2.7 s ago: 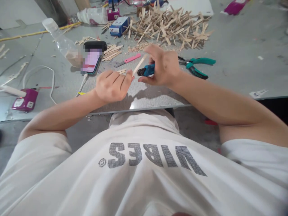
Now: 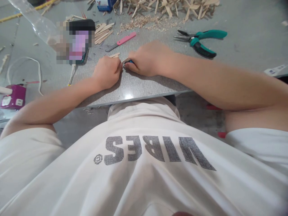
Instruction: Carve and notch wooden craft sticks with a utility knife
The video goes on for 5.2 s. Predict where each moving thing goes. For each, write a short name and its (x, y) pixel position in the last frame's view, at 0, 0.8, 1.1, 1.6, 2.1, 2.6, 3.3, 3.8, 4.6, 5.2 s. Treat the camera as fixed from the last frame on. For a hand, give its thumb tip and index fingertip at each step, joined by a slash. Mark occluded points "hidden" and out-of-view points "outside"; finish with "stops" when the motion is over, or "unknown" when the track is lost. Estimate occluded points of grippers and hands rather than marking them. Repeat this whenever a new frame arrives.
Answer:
left hand: (121, 65)/(117, 73) (121, 67)/(121, 73) (121, 66)/(119, 72) (119, 63)/(119, 68) (122, 64)/(124, 68) (123, 61)/(125, 69) (123, 64)/(125, 69) (122, 66)/(124, 71) (120, 64)/(120, 69) (122, 63)/(121, 71)

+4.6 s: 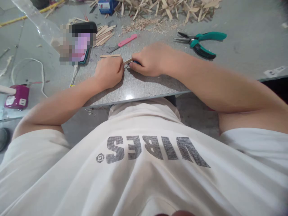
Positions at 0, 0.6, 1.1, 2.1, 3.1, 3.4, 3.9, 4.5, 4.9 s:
wooden craft stick: (127, 62) (128, 62) (127, 61) (126, 57) (126, 57) (127, 59) (126, 55) stops
left hand: (122, 65)/(122, 70) (123, 64)/(122, 72) (123, 65)/(121, 73) (121, 62)/(120, 71) (120, 62)/(121, 70) (121, 63)/(121, 72) (127, 57)/(121, 68) (126, 56)/(121, 66) (123, 60)/(121, 68)
right hand: (129, 64)/(137, 65) (129, 64)/(137, 65) (129, 63)/(135, 64) (129, 62)/(136, 59) (130, 61)/(136, 61) (130, 62)/(134, 64) (128, 62)/(132, 56) (127, 58)/(131, 55) (127, 60)/(133, 57)

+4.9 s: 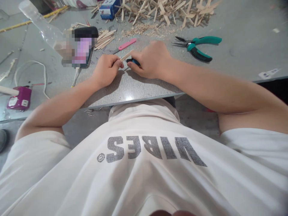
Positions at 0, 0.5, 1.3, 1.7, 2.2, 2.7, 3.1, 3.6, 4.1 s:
right hand: (127, 62)/(133, 60) (128, 64)/(134, 65) (127, 63)/(133, 72) (125, 64)/(132, 57) (128, 66)/(132, 62) (126, 64)/(130, 62) (126, 66)/(131, 64) (126, 62)/(133, 58) (125, 66)/(133, 60)

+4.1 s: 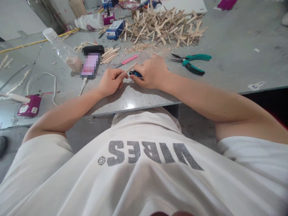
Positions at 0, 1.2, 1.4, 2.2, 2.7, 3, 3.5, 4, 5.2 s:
blue utility knife: (138, 74) (138, 78) (138, 79) (155, 49) (157, 48) (155, 52) (153, 57) (163, 71) (160, 76)
wooden craft stick: (131, 68) (130, 76) (130, 79) (129, 71) (131, 73) (133, 75) (135, 77) (147, 80) (148, 83)
left hand: (124, 74)/(127, 80) (125, 81)/(123, 86) (126, 81)/(123, 87) (121, 76)/(122, 83) (122, 79)/(123, 84) (125, 80)/(124, 85) (127, 81)/(126, 87) (130, 81)/(132, 84) (130, 81)/(129, 86)
right hand: (128, 77)/(135, 72) (130, 82)/(137, 83) (129, 83)/(140, 82) (139, 49)/(138, 48) (150, 54)/(142, 52) (142, 58)/(138, 57) (137, 66)/(133, 60) (159, 79)/(160, 81) (157, 80)/(162, 81)

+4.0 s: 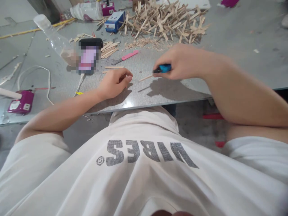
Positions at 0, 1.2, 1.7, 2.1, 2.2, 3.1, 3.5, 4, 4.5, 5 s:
blue utility knife: (164, 68) (160, 73) (148, 72) (140, 72) (140, 71) (138, 76) (137, 74) (138, 68) (139, 64) (139, 64)
wooden craft stick: (147, 78) (148, 81) (139, 79) (133, 78) (132, 78) (129, 77) (129, 74) (129, 61) stops
left hand: (130, 78)/(131, 81) (129, 78)/(128, 83) (126, 74)/(128, 71) (128, 82)/(126, 85) (128, 83)/(124, 87) (124, 78)/(124, 85) (123, 77)/(122, 85) (124, 71)/(126, 77) (124, 69)/(126, 75) (128, 67)/(126, 76)

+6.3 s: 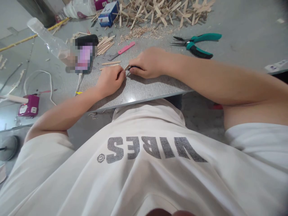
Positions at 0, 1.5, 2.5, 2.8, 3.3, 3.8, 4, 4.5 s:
left hand: (124, 73)/(120, 81) (122, 73)/(119, 81) (121, 69)/(121, 77) stops

